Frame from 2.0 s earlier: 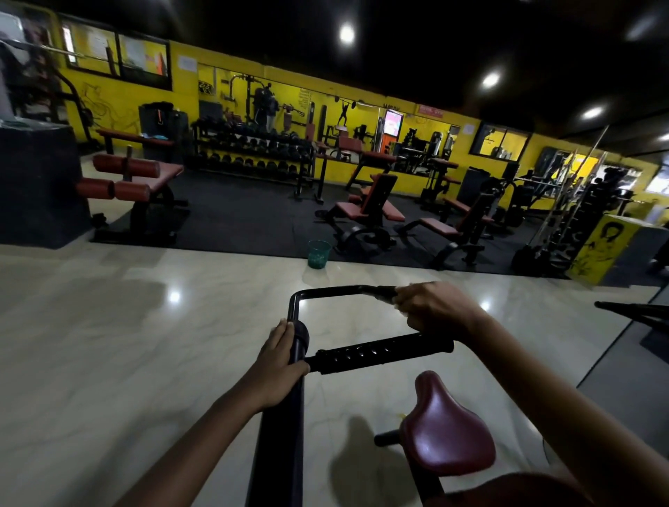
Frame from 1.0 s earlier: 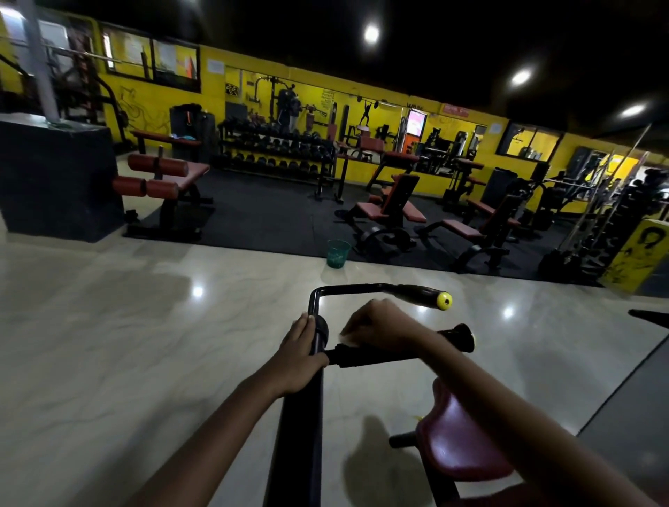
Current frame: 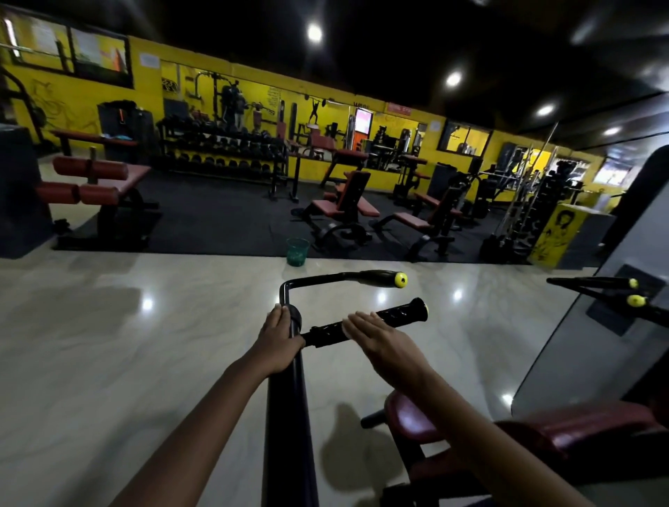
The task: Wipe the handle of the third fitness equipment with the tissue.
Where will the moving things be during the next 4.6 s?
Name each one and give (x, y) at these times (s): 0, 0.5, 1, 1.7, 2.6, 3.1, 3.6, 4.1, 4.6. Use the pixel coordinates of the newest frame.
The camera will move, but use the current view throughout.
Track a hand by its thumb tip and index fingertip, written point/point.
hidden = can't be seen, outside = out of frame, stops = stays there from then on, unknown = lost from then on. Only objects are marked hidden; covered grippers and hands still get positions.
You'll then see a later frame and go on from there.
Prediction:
right hand: (372, 338)/(352, 323) (398, 336)/(382, 312) (406, 332)/(395, 308) (332, 321)/(337, 325) (334, 334)/(345, 324) (353, 349)/(361, 316) (375, 330)/(392, 313) (314, 327)/(321, 337) (329, 319)/(339, 333)

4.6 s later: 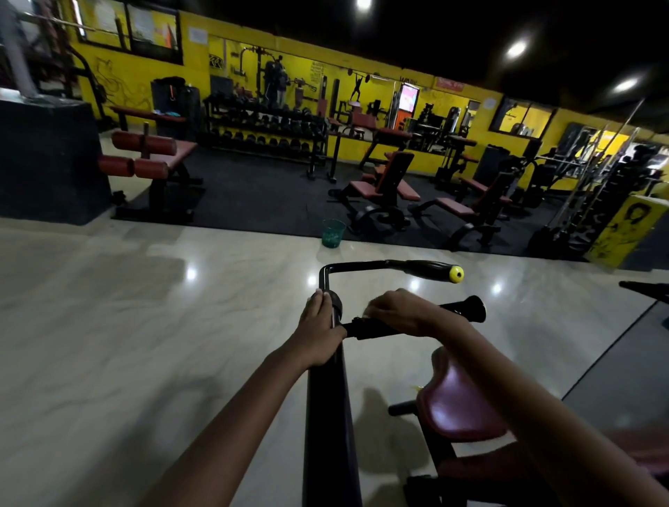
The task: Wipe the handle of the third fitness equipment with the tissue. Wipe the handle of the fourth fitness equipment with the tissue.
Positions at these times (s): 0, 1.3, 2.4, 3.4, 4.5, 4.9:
white tissue: hidden hidden (420, 316) (344, 273) (330, 198) (369, 191)
left hand: (343, 324)/(325, 289) (343, 326)/(324, 290) (343, 325)/(325, 290) (277, 298)/(267, 268) (287, 196)/(286, 184) (334, 185)/(338, 175)
right hand: (374, 310)/(383, 326) (367, 312)/(379, 327) (426, 342)/(407, 322) (347, 266)/(338, 265) (333, 193)/(335, 197) (373, 185)/(374, 190)

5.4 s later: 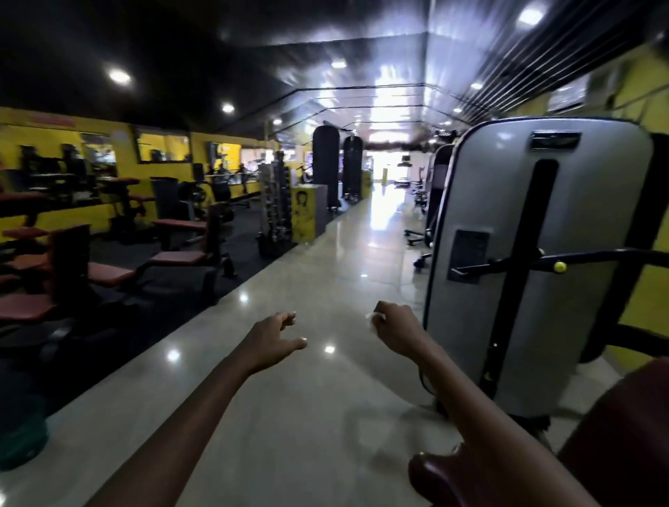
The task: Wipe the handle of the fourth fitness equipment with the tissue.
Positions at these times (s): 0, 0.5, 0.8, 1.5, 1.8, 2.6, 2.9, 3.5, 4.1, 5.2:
white tissue: (373, 321) (433, 269) (453, 258) (500, 242) (513, 240) (521, 239) (530, 241) (533, 249) (524, 258) (528, 253)
left hand: (310, 337)/(298, 308) (384, 272)/(381, 257) (405, 254)/(406, 248) (455, 244)/(464, 238) (477, 245)/(488, 240) (506, 258)/(523, 253) (511, 261)/(526, 254) (514, 262)/(528, 253) stops
right hand: (375, 312)/(377, 321) (436, 261)/(439, 270) (457, 252)/(457, 258) (505, 236)/(504, 243) (519, 235)/(515, 238) (521, 236)/(524, 239) (527, 241)/(535, 240) (523, 254)/(542, 247) (517, 260)/(532, 255) (529, 252)/(523, 258)

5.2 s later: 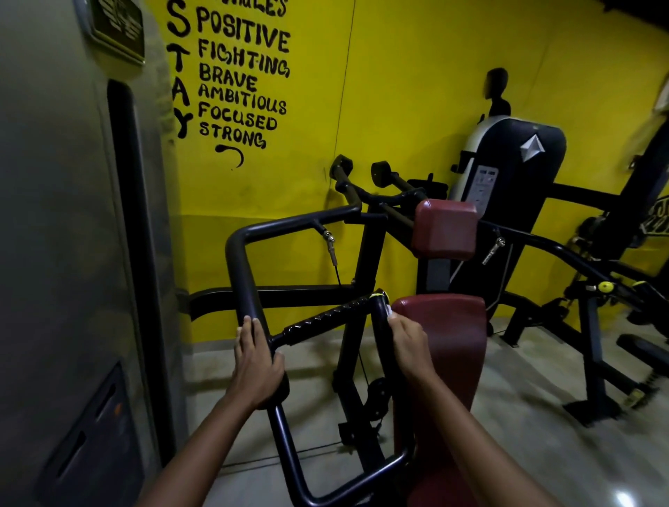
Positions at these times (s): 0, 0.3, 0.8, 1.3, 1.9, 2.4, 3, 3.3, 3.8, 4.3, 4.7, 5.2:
white tissue: (390, 313) (393, 322) (393, 326) (388, 310) (374, 299) (378, 314) (376, 295) (383, 298) (404, 339) (298, 312) (303, 324) (319, 320)
right hand: (390, 309)/(381, 325) (393, 331)/(382, 330) (393, 331)/(388, 325) (390, 316)/(385, 314) (378, 329)/(375, 302) (365, 360)/(371, 354) (366, 324)/(362, 303) (383, 302)/(372, 316) (406, 331)/(396, 348) (307, 328)/(301, 317) (324, 347)/(310, 314) (348, 345)/(336, 307)

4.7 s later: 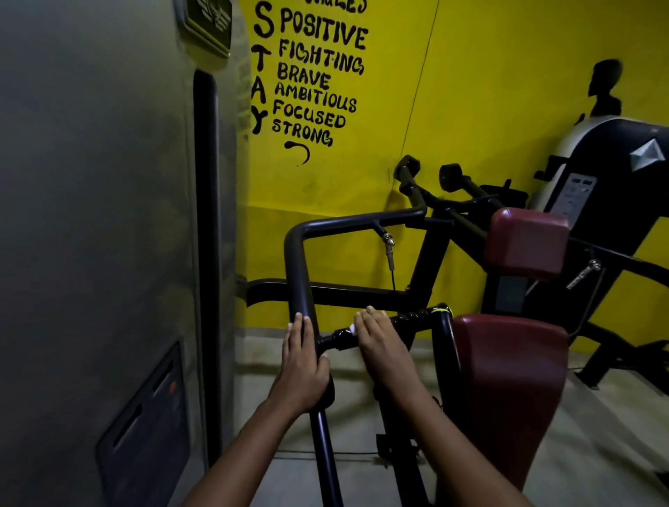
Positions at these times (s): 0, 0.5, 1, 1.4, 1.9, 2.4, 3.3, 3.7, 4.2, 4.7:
white tissue: (354, 329) (371, 328) hidden hidden hidden hidden (352, 326) (368, 322) (401, 311) (380, 318)
right hand: (374, 357)/(362, 321) (400, 360)/(391, 317) (419, 357)/(421, 330) unknown

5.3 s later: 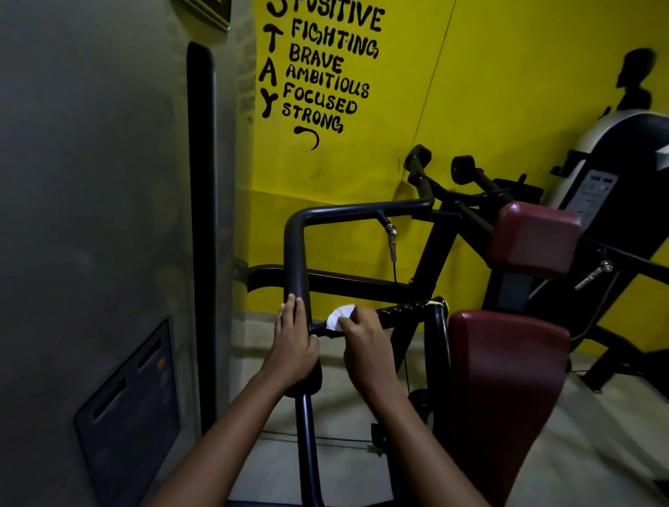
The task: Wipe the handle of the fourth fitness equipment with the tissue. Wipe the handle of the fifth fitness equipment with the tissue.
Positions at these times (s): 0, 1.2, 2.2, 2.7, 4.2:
white tissue: (340, 318) (399, 322) (347, 342) (353, 324) hidden
right hand: (346, 339)/(340, 331) (381, 332)/(406, 314) (355, 345)/(347, 347) (360, 325)/(361, 316) unknown

